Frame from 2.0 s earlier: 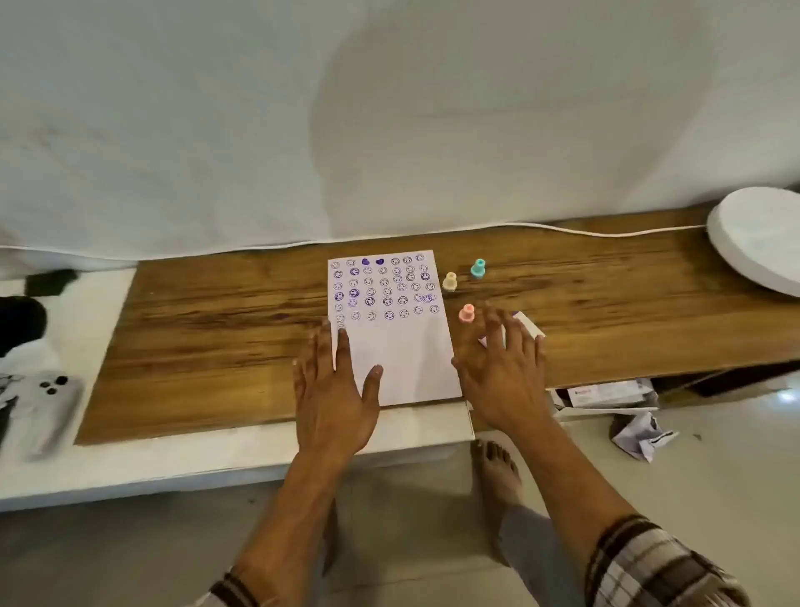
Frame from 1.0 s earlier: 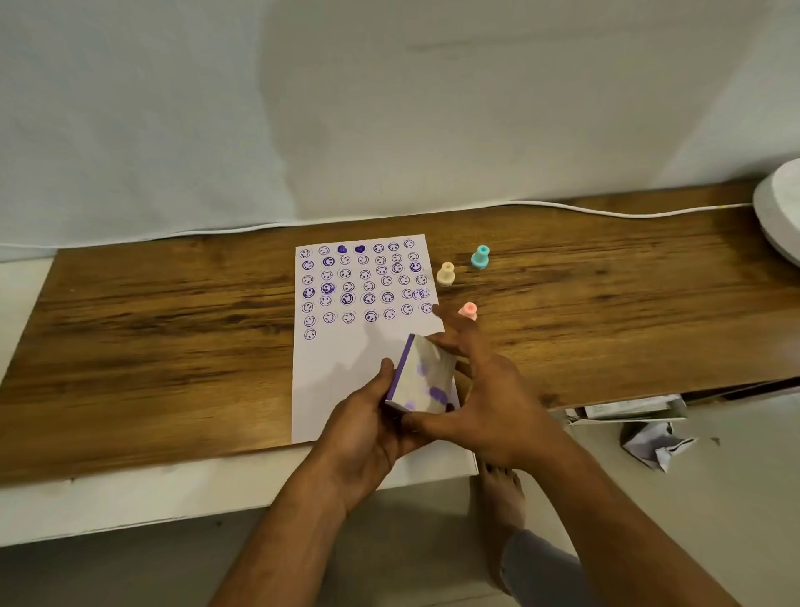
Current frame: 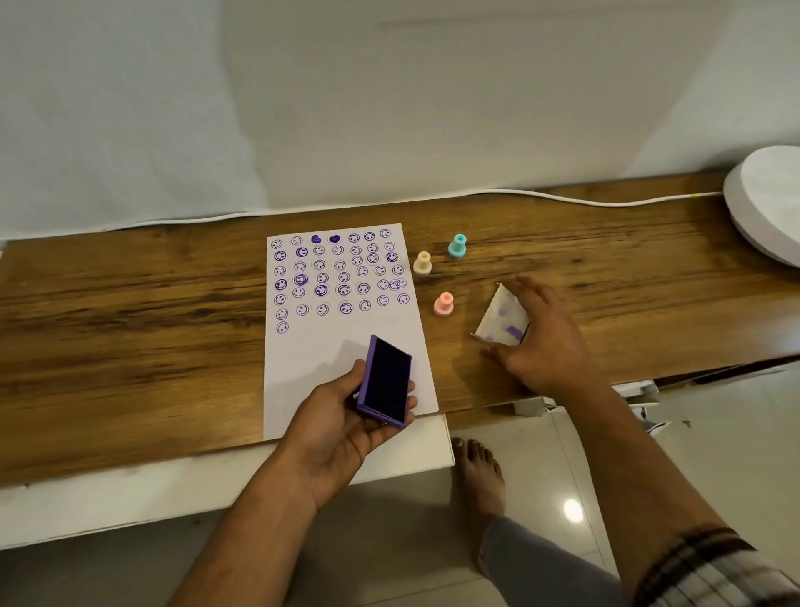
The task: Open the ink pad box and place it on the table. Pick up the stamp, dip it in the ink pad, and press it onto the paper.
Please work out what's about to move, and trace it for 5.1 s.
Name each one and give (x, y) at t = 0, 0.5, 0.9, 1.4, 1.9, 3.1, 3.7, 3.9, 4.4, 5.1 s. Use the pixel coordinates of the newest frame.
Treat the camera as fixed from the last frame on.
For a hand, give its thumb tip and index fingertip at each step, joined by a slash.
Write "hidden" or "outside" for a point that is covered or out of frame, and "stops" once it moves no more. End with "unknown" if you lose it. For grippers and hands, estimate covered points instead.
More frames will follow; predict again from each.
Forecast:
purple ink pad: (385, 380) (415, 384) (444, 367) (462, 350) (449, 353) stops
white ink-stained ink pad lid: (504, 319) (517, 308) stops
pink stamp: (444, 303) (444, 303) (444, 303) (444, 303) (443, 307) (402, 348) (457, 334) stops
small pink stamp cap: hidden hidden hidden hidden hidden (384, 354) (355, 346) (351, 345) (349, 347) (340, 347)
left hand: (362, 368)/(390, 372) (389, 370)/(418, 369) (388, 367)/(410, 360) (336, 350)/(351, 335) (345, 351)/(355, 335) (383, 361)/(392, 346) (354, 353)/(355, 341) (349, 352)/(350, 339) (348, 356)/(348, 342) (340, 354)/(337, 340)
right hand: (482, 344)/(506, 278) (415, 437)/(419, 312) (438, 416)/(444, 307) (456, 381)/(455, 300) (446, 310)/(450, 293) (411, 352)/(408, 327) (462, 335)/(464, 317) (465, 337)/(466, 321) (469, 350)/(471, 322) (469, 350)/(471, 324)

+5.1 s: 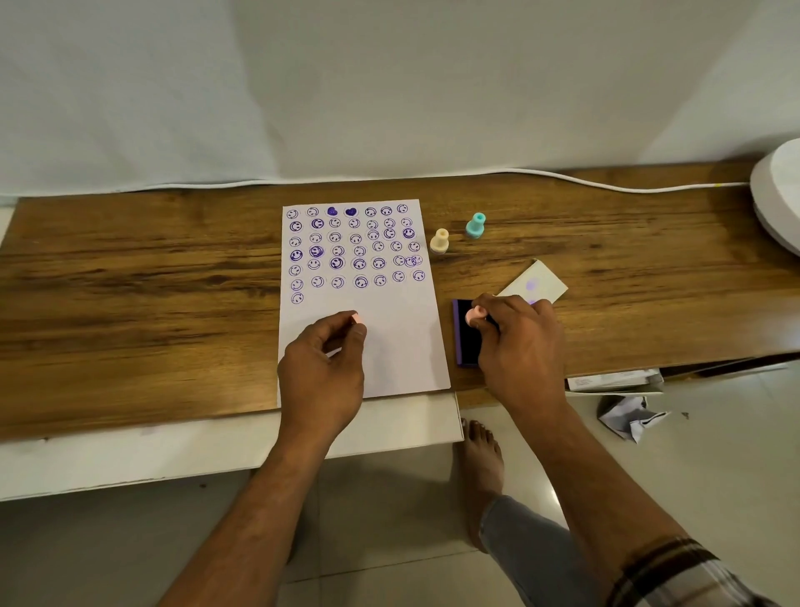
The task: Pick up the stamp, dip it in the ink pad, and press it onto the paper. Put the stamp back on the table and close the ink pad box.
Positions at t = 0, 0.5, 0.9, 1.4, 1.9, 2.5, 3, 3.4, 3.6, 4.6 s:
pink stamp: (476, 315) (470, 312) (319, 282) (306, 294) (310, 298) (310, 299) (371, 305) (385, 328) (391, 331) (453, 265)
small pink stamp cap: (356, 319) (334, 328) (325, 358) (324, 354) (325, 352) (325, 353) (326, 329) (368, 335) (376, 332) hidden
left hand: (356, 326)/(353, 312) (331, 343)/(333, 319) (323, 365)/(323, 345) (318, 362)/(320, 347) (321, 361)/(318, 344) (319, 360)/(319, 345) (325, 341)/(327, 320) (364, 347)/(366, 326) (371, 345)/(377, 324) (341, 326)/(344, 309)
right hand: (483, 330)/(486, 304) (480, 318)/(484, 300) (331, 284)/(325, 264) (329, 296)/(316, 275) (334, 299)/(318, 281) (336, 297)/(315, 280) (386, 309)/(395, 289) (396, 338)/(396, 309) (401, 341)/(402, 312) (458, 260)/(463, 250)

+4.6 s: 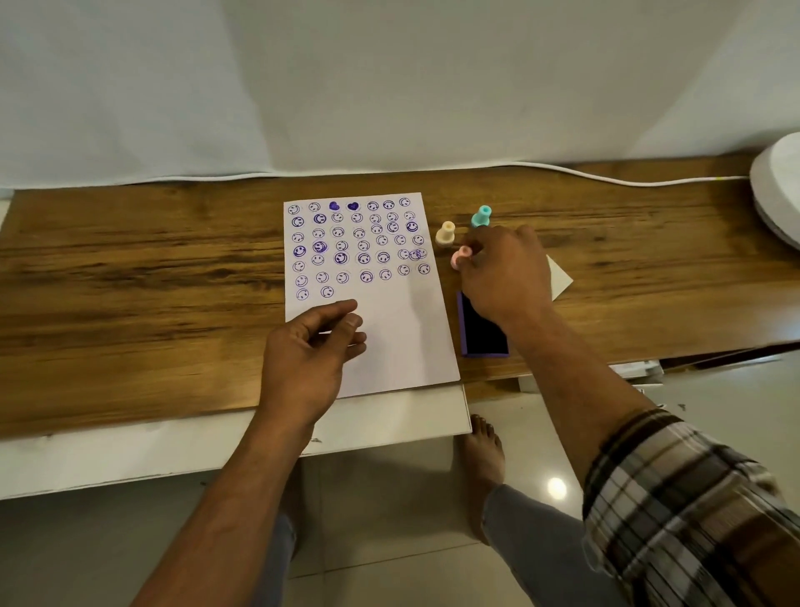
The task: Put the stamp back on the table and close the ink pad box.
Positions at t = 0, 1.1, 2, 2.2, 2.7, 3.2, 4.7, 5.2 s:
purple ink pad: (482, 330) (482, 330) (460, 323) (403, 347) (387, 349) (400, 349) (391, 319) (431, 305)
white ink-stained ink pad lid: (559, 278) (506, 313) (486, 327) (435, 351) (417, 350) (425, 349) (415, 330) (454, 311)
left hand: (350, 319)/(353, 302) (332, 321)/(342, 301) (372, 332)/(388, 321) (384, 324)/(426, 333) (376, 319)/(419, 328) (385, 323)/(418, 326) (399, 343)/(397, 327) (395, 338)/(393, 321)
right hand: (465, 252)/(469, 243) (504, 351)/(504, 264) (464, 373)/(470, 278) (418, 409)/(427, 288) (399, 404)/(414, 292) (412, 399)/(419, 293) (440, 319)/(442, 315) (477, 297)/(483, 293)

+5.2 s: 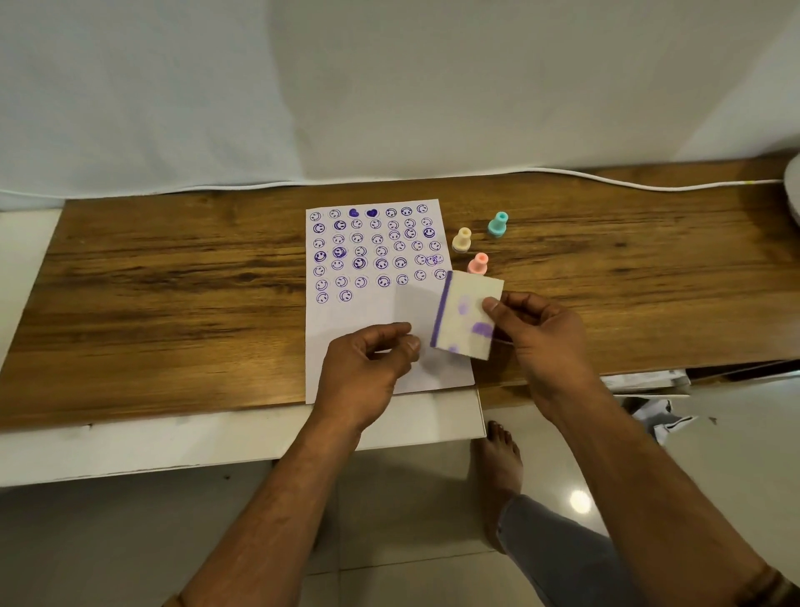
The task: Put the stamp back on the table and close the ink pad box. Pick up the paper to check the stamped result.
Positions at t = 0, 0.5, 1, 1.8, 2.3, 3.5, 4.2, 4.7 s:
purple ink pad: (441, 309) (505, 321) (491, 298) stops
white ink-stained ink pad lid: (469, 315) (529, 321) (533, 316) stops
white paper with purple stamp marks: (381, 295) (381, 295) (381, 295) (381, 295) (377, 296) (382, 256) (380, 254) (379, 261)
left hand: (410, 341)/(408, 325) (376, 334)/(375, 319) (365, 341)/(310, 310) (394, 341)/(313, 294) (327, 333)/(326, 321) (320, 315)/(316, 305) stops
right hand: (492, 302)/(498, 298) (550, 303)/(557, 298) (412, 359)/(419, 321) (407, 361)/(416, 322) (411, 364)/(415, 327) (455, 305)/(459, 302) stops

